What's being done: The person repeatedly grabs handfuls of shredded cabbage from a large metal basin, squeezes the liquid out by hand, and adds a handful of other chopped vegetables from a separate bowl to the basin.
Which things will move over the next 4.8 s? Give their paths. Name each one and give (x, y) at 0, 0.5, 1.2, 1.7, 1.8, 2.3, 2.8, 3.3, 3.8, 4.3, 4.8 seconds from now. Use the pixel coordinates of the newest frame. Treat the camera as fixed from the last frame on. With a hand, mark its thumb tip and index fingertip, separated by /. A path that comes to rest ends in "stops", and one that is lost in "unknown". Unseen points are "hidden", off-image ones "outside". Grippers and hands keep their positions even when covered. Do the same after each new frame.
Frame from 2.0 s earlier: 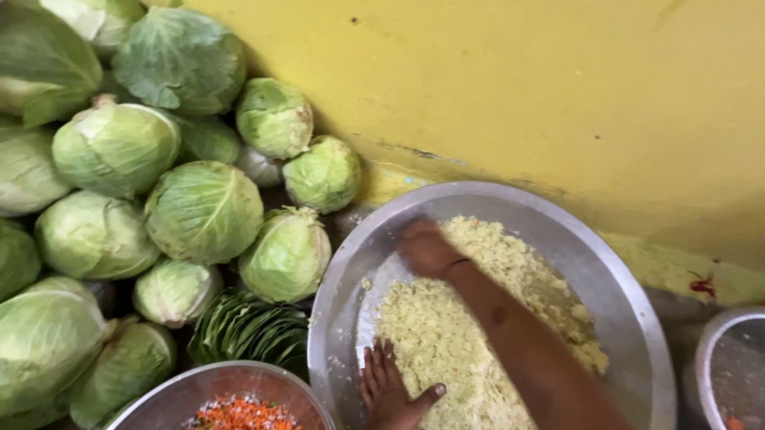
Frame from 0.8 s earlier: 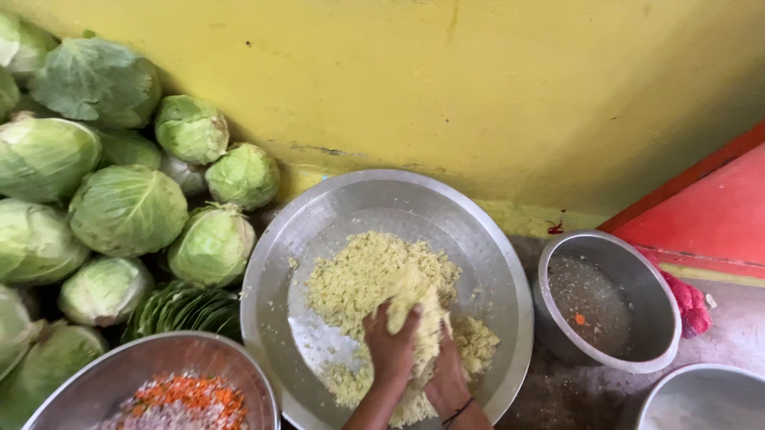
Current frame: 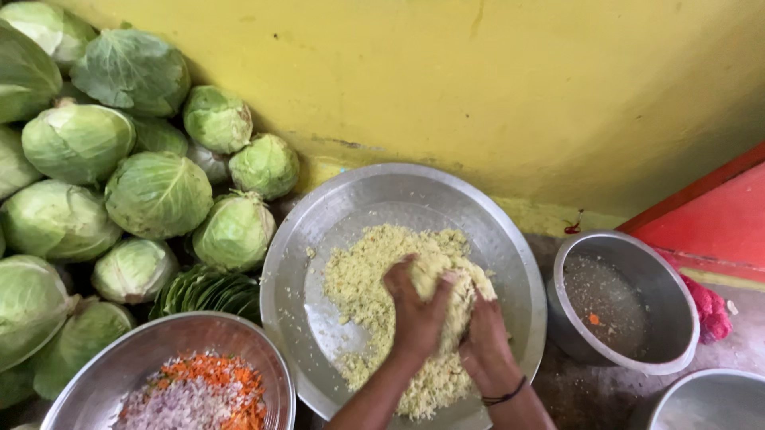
clump of shredded cabbage: (452, 299) (403, 328) (397, 324) (397, 317) (391, 314) (396, 312) (394, 305) (400, 305) (408, 285) (405, 304) (394, 300)
left hand: (447, 275)/(414, 255) (380, 297)/(390, 325) (363, 296)/(390, 306) (385, 279)/(386, 287) (360, 280)/(371, 302) (386, 281)/(408, 292) (368, 272)/(397, 289) (385, 275)/(409, 281) (380, 259)/(411, 263) (387, 269)/(407, 269) (380, 272)/(395, 280)
right hand: (477, 301)/(484, 313) (387, 339)/(405, 296) (466, 267)/(482, 273) (377, 327)/(396, 286) (381, 320)/(385, 292) (395, 310)/(390, 300) (397, 295)/(409, 257) (395, 296)/(387, 286) (442, 285)/(441, 271) (397, 296)/(396, 276) (396, 291)/(389, 275)

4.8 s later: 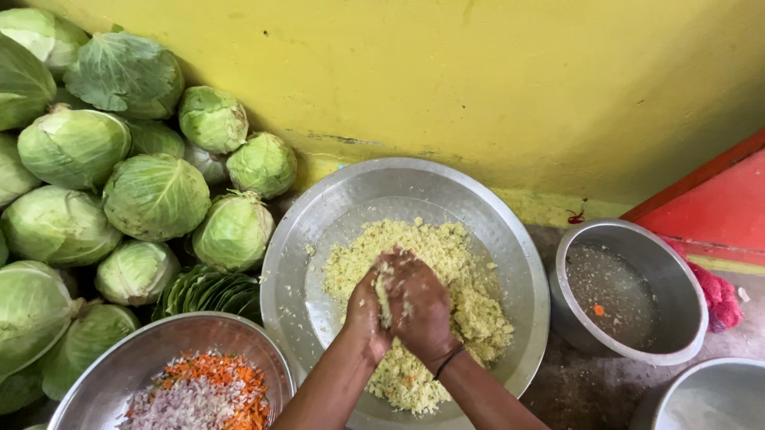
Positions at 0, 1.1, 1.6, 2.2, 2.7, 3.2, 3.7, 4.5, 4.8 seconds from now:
clump of shredded cabbage: (388, 295) (435, 279) (424, 239) (439, 272) (443, 268) (447, 254) (445, 250) (379, 258) (411, 263)
left hand: (375, 268)/(393, 275) (447, 260)/(449, 250) (434, 227)/(431, 207) (470, 280)/(459, 264) (459, 275)/(459, 264) (456, 249)/(442, 241) (459, 237)/(444, 239) (339, 237)/(364, 235) (407, 257)/(407, 232)
right hand: (389, 286)/(382, 270) (448, 259)/(427, 254) (448, 216)/(424, 216) (458, 239)/(436, 233) (449, 240)/(426, 234) (451, 232)/(430, 229) (457, 223)/(428, 220) (439, 228)/(417, 229) (427, 261)/(407, 245)

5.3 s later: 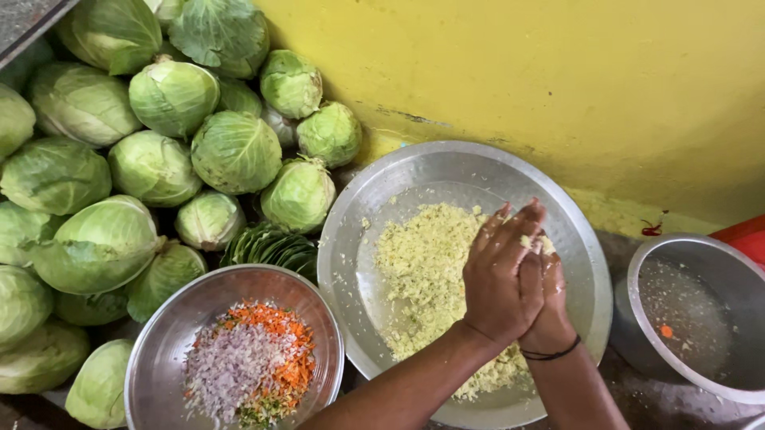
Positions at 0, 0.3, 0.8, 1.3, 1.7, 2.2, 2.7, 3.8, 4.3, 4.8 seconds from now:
clump of shredded cabbage: (533, 247) (539, 247) (519, 233) (458, 279) (455, 286) (457, 285) (448, 283) (440, 290) (438, 288) (431, 304)
left hand: (528, 251)/(541, 213) (552, 247)/(569, 232) (532, 237)/(533, 214) (440, 235)/(458, 244) (449, 230)/(473, 248) (449, 239)/(472, 252) (442, 236)/(438, 255) (429, 254)/(456, 268) (414, 235)/(452, 258) (426, 260)/(445, 273)
right hand: (536, 245)/(513, 220) (542, 234)/(518, 212) (550, 200)/(513, 196) (440, 267)/(454, 232) (443, 279)/(444, 256) (446, 271)/(446, 258) (452, 268)/(453, 245) (445, 282)/(438, 263) (427, 283)/(432, 261) (424, 295)/(423, 277)

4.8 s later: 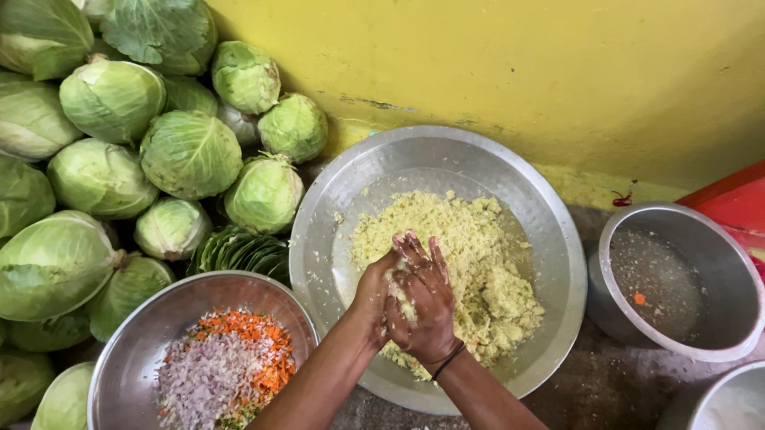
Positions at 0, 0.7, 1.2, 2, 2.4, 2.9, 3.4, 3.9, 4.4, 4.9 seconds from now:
clump of shredded cabbage: (403, 299) (413, 302) hidden hidden (459, 253) (453, 254) (448, 255) (443, 256) (437, 257) (430, 257)
left hand: (394, 252)/(417, 263) (387, 260)/(395, 267) (477, 336)/(474, 316) (491, 296)/(497, 285) (425, 233)/(422, 211) (469, 256)/(463, 228) (479, 263)/(483, 260) (411, 239)/(415, 223) (465, 259)/(450, 223) (481, 268)/(485, 260)
right hand: (393, 291)/(390, 272) (413, 301)/(420, 259) (461, 319)/(455, 297) (488, 283)/(468, 274) (506, 227)/(473, 240) (465, 260)/(445, 255) (474, 258)/(455, 248) (483, 236)/(463, 247) (478, 265)/(456, 246) (479, 258)/(452, 248)

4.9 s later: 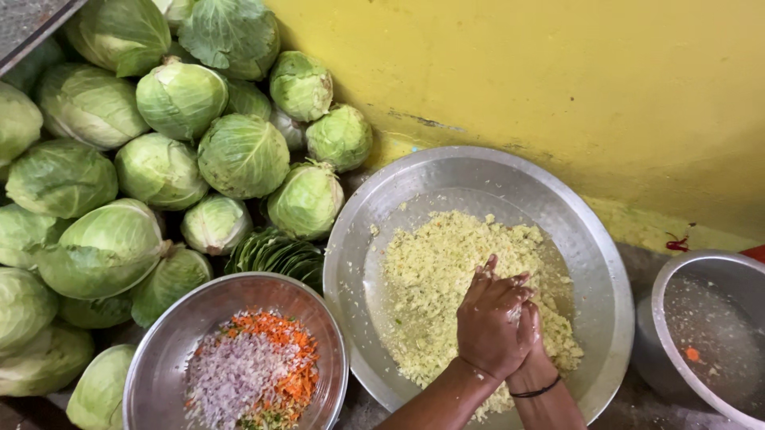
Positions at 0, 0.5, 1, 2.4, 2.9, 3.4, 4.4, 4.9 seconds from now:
clump of shredded cabbage: (471, 282) (465, 282) (452, 317) (427, 311) (425, 314) (449, 297) (427, 307) (431, 295)
left hand: (528, 301)/(532, 292) (424, 263)/(455, 263) (443, 273)/(447, 290) (430, 270)/(435, 294) (421, 282)/(449, 294) (444, 274)/(456, 278) (431, 276)/(446, 284) (403, 260)/(449, 258)
right hand: (520, 287)/(492, 273) (514, 286)/(493, 277) (452, 303)/(456, 284) (429, 305)/(433, 275) (426, 316)/(423, 287) (492, 276)/(470, 261) (430, 315)/(429, 282) (461, 280)/(463, 266)

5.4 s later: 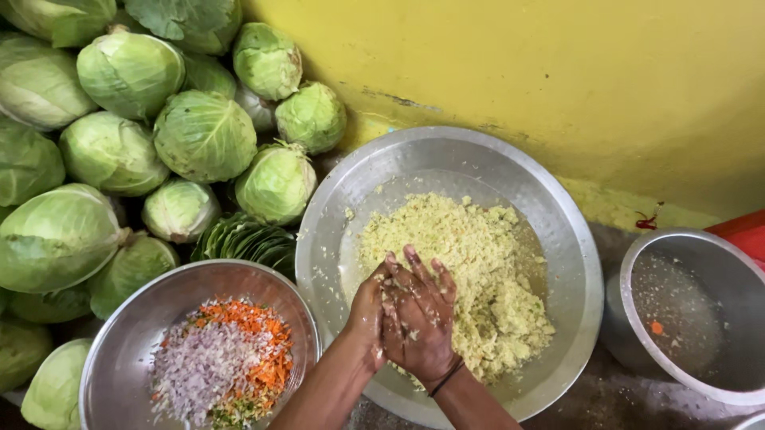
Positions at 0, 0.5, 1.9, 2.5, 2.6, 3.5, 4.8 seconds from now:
clump of shredded cabbage: hidden hidden hidden (455, 248) (444, 270) hidden (417, 293)
left hand: (390, 257)/(426, 272) (388, 274)/(423, 278) (507, 277)/(510, 255) (418, 235)/(422, 205) (393, 214)/(425, 204) (483, 273)/(475, 217) (411, 254)/(440, 272)
right hand: (390, 293)/(382, 280) (394, 306)/(387, 285) (500, 268)/(470, 247) (507, 223)/(475, 228) (526, 220)/(481, 229) (479, 260)/(456, 260) (419, 291)/(412, 268)

